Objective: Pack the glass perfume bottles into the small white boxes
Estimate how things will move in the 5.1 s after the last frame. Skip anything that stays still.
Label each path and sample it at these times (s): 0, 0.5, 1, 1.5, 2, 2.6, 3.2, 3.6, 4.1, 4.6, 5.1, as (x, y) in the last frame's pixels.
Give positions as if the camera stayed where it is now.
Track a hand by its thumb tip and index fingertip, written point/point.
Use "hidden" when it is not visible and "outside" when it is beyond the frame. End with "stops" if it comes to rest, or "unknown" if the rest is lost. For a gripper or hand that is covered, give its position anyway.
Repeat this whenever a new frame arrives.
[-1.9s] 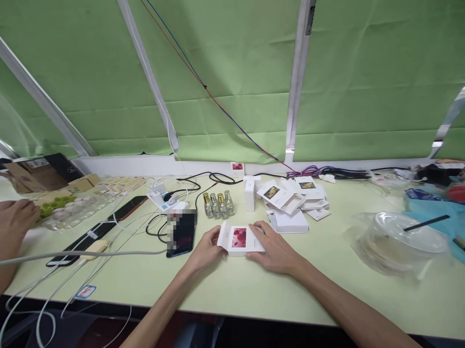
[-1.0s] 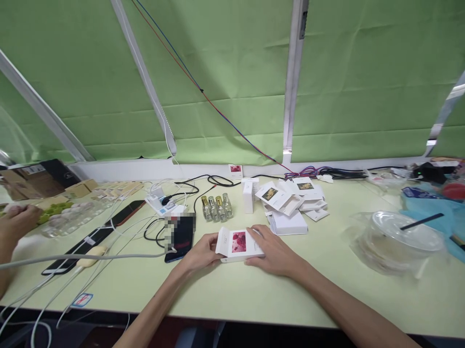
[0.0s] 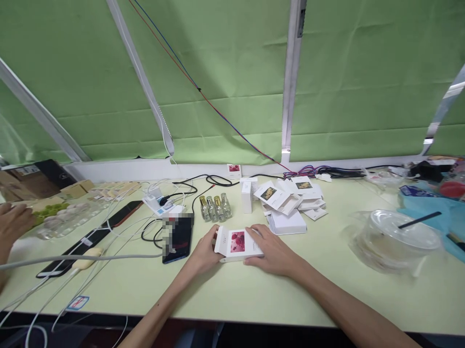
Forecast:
white box with red flower picture: (242, 244) (240, 245) (242, 243) (242, 243) (244, 242) (251, 233) (256, 225) (252, 230) (248, 235) (243, 241) (243, 241)
white cardboard insert: hidden hidden (208, 252) (204, 249) (209, 240) (215, 233) (216, 235) (219, 238) (218, 240) (224, 227) (246, 197)
pink floral glass perfume bottle: hidden hidden (209, 241) (203, 237) (196, 232) (208, 238) (213, 240) (218, 244) (220, 246) (219, 254) (210, 234)
left hand: (226, 254)/(226, 241) (227, 255)/(234, 252) (212, 242)/(212, 241) (204, 236)/(204, 235) (197, 228)/(197, 227) (205, 222)/(205, 223) (206, 228)/(204, 228) (209, 235)/(205, 235) (211, 239)/(209, 236) (216, 243)/(214, 243) (212, 218)/(207, 224)
right hand: (246, 262)/(245, 229) (246, 263)/(245, 229) (246, 264)/(246, 231) (247, 264)/(246, 231) (248, 261)/(249, 230) (255, 246)/(262, 236) (259, 233)/(268, 234) (256, 240)/(258, 226) (243, 230)/(231, 228) (235, 214)/(234, 216) (266, 196)/(266, 192)

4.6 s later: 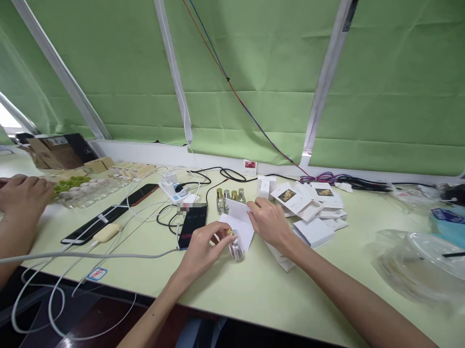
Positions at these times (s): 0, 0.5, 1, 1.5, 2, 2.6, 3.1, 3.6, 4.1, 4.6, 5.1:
white box with red flower picture: (280, 253) (280, 253) (280, 253) (280, 253) (280, 253) (280, 253) (283, 252) (272, 258) (259, 250) (264, 249) (265, 252)
white cardboard insert: (240, 221) (271, 194) (287, 196) (271, 224) (275, 222) (273, 212) (272, 221) (268, 231) (269, 231) (268, 219) (269, 220)
pink floral glass perfume bottle: (235, 247) (227, 226) (227, 214) stops
left hand: (234, 236)/(230, 235) (231, 211)/(224, 215) (233, 202)/(227, 202) (262, 211)/(259, 221) (254, 238)/(264, 234) (255, 221)/(258, 214) (274, 255)/(277, 240) (269, 261)/(272, 250) (262, 224)/(260, 229) (257, 219)/(249, 221) (258, 215)/(252, 209)
right hand: (253, 210)/(251, 212) (294, 197)/(294, 193) (308, 200)/(313, 195) (286, 212)/(280, 206) (290, 214)/(281, 206) (289, 224)/(276, 205) (288, 232)/(271, 219) (267, 253)/(264, 231) (265, 259)/(262, 221) (284, 216)/(290, 200) (280, 224)/(272, 218)

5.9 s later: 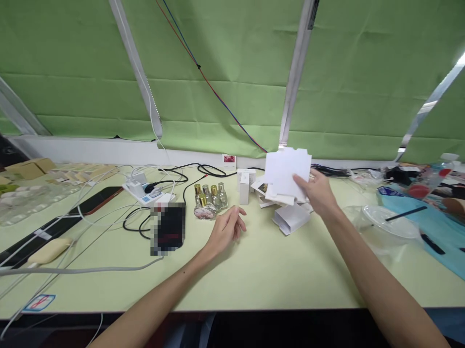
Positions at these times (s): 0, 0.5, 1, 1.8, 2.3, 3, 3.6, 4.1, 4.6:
white cardboard insert: (287, 173) (282, 193) (280, 194) (280, 184) stops
white box with green flower picture: (244, 189) (244, 189) (244, 189) (243, 198) (244, 237) stops
left hand: (239, 208)/(245, 217) (251, 220)/(253, 236) (252, 222)/(251, 227) (245, 187)/(241, 189) (240, 231)/(230, 242) (239, 233)/(226, 234) (226, 238)/(230, 233) (220, 246)/(230, 228) (222, 244)/(226, 240)
right hand: (289, 174)/(294, 170) (289, 189)/(293, 188) (286, 189)/(291, 185) (262, 205)/(259, 198) (252, 239)/(253, 222) (266, 229)/(258, 221) (274, 234)/(261, 227) (273, 235)/(262, 229) (258, 234)/(261, 228)

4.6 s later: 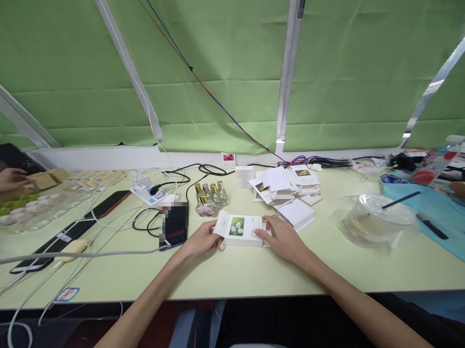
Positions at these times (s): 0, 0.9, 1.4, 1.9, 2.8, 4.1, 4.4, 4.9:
white box with green flower picture: (244, 230) (244, 229) (250, 231) (263, 233) (260, 232) (252, 209) (258, 213) (257, 216)
green floral glass perfume bottle: hidden hidden (222, 229) (227, 225) (222, 208) stops
white cardboard insert: hidden hidden hidden hidden hidden (220, 202) (235, 202) (232, 207)
left hand: (223, 239)/(227, 235) (227, 240)/(232, 236) (226, 233)/(224, 232) (220, 217)/(215, 215) (235, 227)/(232, 232) (220, 202)/(219, 196) (238, 205)/(232, 197) (236, 207)/(227, 194)
right hand: (257, 228)/(261, 222) (252, 243)/(258, 212) (261, 248)/(264, 228) (276, 250)/(280, 231) (270, 248)/(277, 234) (268, 234)/(271, 204) (259, 242)/(266, 200) (254, 233)/(257, 197)

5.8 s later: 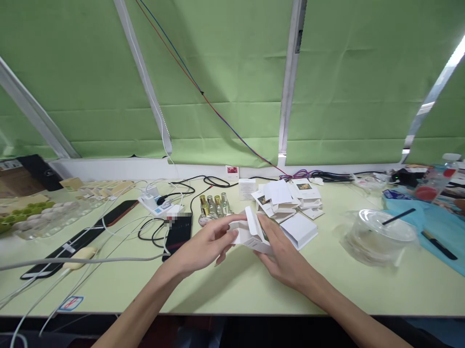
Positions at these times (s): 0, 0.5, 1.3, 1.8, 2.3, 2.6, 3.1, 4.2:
white box with green flower picture: (256, 230) (256, 233) (262, 227) (280, 215) (287, 231) (265, 259) (275, 245) hidden
white cardboard insert: (240, 233) (238, 235) (221, 217) (236, 206) (272, 222) (270, 222) (278, 214) (280, 201)
left hand: (243, 230)/(248, 217) (240, 233)/(244, 215) (196, 213)/(206, 201) (214, 228)/(226, 212) (251, 255)/(282, 238) (237, 251)/(270, 238) (236, 252)/(263, 241) (321, 270)/(313, 248)
right hand: (260, 249)/(256, 214) (258, 251)/(255, 215) (263, 243)/(259, 211) (278, 211)/(273, 214) (272, 222)/(265, 218) (281, 209)/(264, 212) (277, 210)/(274, 210) (280, 204)/(278, 203)

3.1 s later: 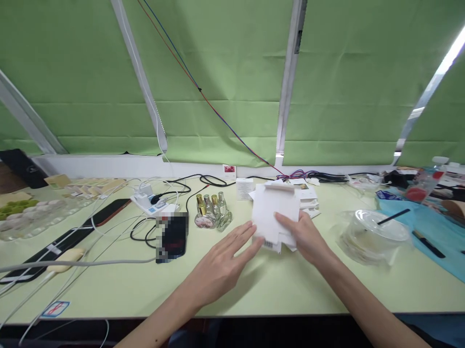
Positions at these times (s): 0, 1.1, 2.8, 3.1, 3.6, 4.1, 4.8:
white cardboard insert: (276, 214) (277, 200) hidden hidden hidden hidden hidden
white cardboard insert: hidden (301, 231) (285, 210) (281, 207) (280, 208) (278, 201) (281, 193)
white box with printed text: (245, 188) (245, 188) (245, 188) (245, 188) (244, 190) (242, 185) (252, 236)
left hand: (234, 252)/(262, 241) (318, 270)/(310, 248) (286, 209)/(287, 197) (279, 208)/(277, 205) (275, 199)/(274, 201) (271, 198)/(274, 193) (257, 232)/(245, 233)
right hand: (276, 209)/(272, 210) (277, 204)/(276, 202) (275, 191)/(280, 194) (272, 188)/(274, 187) (246, 189)/(247, 183) (245, 184)/(247, 181) (256, 235)/(252, 228)

